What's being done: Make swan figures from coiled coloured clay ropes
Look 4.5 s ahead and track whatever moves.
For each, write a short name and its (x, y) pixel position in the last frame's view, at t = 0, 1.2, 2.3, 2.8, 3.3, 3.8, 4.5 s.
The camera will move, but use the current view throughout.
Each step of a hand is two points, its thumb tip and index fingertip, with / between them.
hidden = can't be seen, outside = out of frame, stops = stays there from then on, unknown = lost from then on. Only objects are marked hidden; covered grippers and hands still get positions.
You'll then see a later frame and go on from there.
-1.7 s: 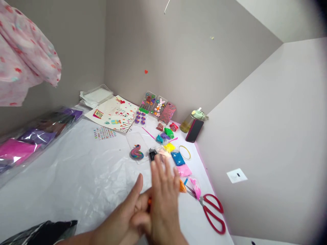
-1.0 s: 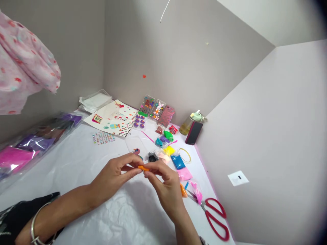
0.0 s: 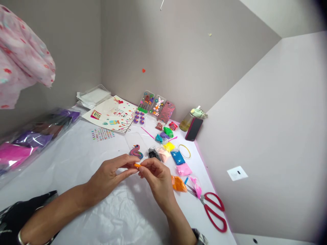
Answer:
small orange clay roll: (137, 165) (127, 155) (132, 164) (130, 163) (129, 162) (130, 163) (126, 165)
left hand: (137, 169)/(141, 165) (127, 155)/(126, 155) (129, 163)/(132, 163) (130, 162)/(126, 159) (128, 161)/(124, 157) (128, 163)/(123, 156) (128, 165)/(120, 156)
right hand: (138, 166)/(139, 168) (138, 158)/(137, 146) (137, 157)/(141, 150) (135, 159)/(144, 151) (133, 160)/(141, 152) (134, 159)/(142, 151) (130, 163)/(138, 153)

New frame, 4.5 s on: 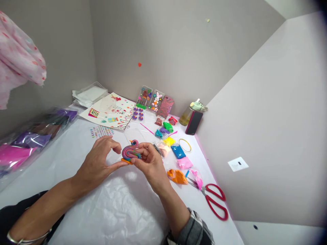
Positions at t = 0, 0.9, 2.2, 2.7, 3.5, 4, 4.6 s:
multicoloured coiled clay swan: (130, 151) (134, 149) (138, 146) stops
small orange clay roll: (126, 161) (130, 157) (132, 153) (127, 153) stops
left hand: (128, 161)/(119, 152) (126, 157)/(126, 154) (128, 157)/(124, 151) (130, 156)/(124, 156) (128, 156)/(125, 155) (127, 156)/(124, 155) (124, 153)/(123, 147)
right hand: (129, 159)/(137, 148) (133, 155)/(140, 143) (134, 151)/(146, 138) (130, 153)/(143, 138) (130, 153)/(144, 138) (130, 153)/(144, 138) (133, 152)/(145, 137)

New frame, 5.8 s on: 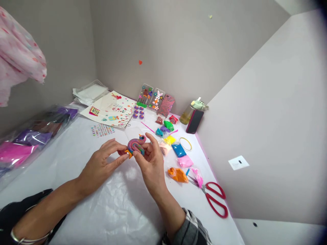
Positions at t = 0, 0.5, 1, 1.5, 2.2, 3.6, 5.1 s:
multicoloured coiled clay swan: (136, 146) (128, 144) (125, 141) (126, 143) (125, 142) (124, 142) (128, 148)
left hand: (129, 155)/(129, 153) (124, 147)/(127, 144) (123, 145)/(124, 143) (124, 146)/(125, 144) (124, 145)/(124, 142) (125, 146)/(125, 140) (125, 149)/(127, 147)
right hand: (134, 151)/(145, 134) (132, 152)/(139, 137) (130, 153)/(129, 152) (131, 153)/(131, 152) (130, 153)/(130, 150) (128, 151)/(128, 154) (137, 153)/(137, 149)

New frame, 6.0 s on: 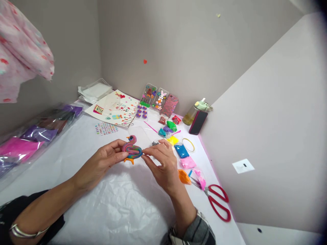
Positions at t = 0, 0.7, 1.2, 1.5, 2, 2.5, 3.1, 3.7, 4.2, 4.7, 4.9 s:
small orange clay roll: (129, 160) (128, 160) (128, 162) (128, 162) (127, 161) (128, 161) (128, 162) (130, 159) (128, 152) (122, 147) (126, 147)
left hand: (130, 151)/(133, 148) (129, 147)/(133, 145) (130, 148)/(133, 150) (129, 148)/(132, 150) (130, 148)/(132, 150) (130, 148)/(132, 150) (129, 148)/(133, 149) (130, 149)/(132, 147) (126, 146)/(126, 142) (130, 158)/(134, 153) (132, 159)/(135, 152)
right hand: (143, 153)/(141, 153) (143, 154)/(142, 155) (143, 154)/(142, 156) (142, 155)/(141, 155) (142, 155)/(141, 154) (142, 155)/(141, 155) (142, 155)/(140, 156) (145, 153)/(142, 153) (151, 149)/(150, 149) (126, 157)/(129, 156) (131, 154)/(134, 151)

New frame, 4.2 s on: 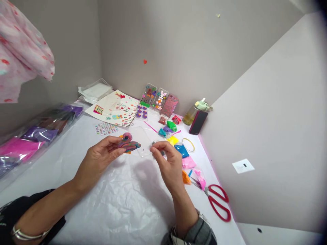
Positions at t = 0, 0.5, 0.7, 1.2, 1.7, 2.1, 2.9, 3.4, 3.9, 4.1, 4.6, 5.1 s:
multicoloured coiled clay swan: (129, 144) (134, 148) (138, 149) (142, 152) (138, 157) (139, 159) (140, 158) (140, 159) (139, 156) stops
small orange clay roll: (128, 152) (122, 147) (126, 147) (134, 158) (134, 166) (136, 170) (137, 169) (138, 169) (135, 163) (134, 162) hidden hidden
left hand: (126, 146)/(126, 142) (130, 158)/(135, 153) (132, 159)/(135, 152) (123, 148)/(126, 144) (124, 152)/(128, 153) (125, 156)/(129, 159) (126, 157)/(129, 160) (124, 156)/(129, 160) (124, 150)/(123, 154) (127, 152)/(126, 159) (129, 154)/(126, 159) (129, 154)/(128, 155)
right hand: (151, 149)/(150, 149) (127, 157)/(129, 156) (131, 154)/(134, 151) (137, 157)/(139, 156) (134, 160)/(135, 162) (134, 164)/(136, 164) (135, 163)/(137, 163) (136, 162)/(137, 163) (137, 160)/(136, 159) stops

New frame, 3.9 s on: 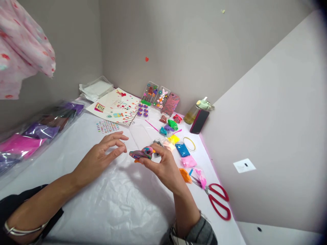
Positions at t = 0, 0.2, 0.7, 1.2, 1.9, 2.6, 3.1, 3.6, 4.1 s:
left hand: (126, 148)/(125, 152) (128, 150)/(127, 157) (130, 152)/(127, 158) (131, 152)/(129, 153) (129, 156)/(131, 152) (130, 155)/(129, 153) (129, 152)/(126, 160) stops

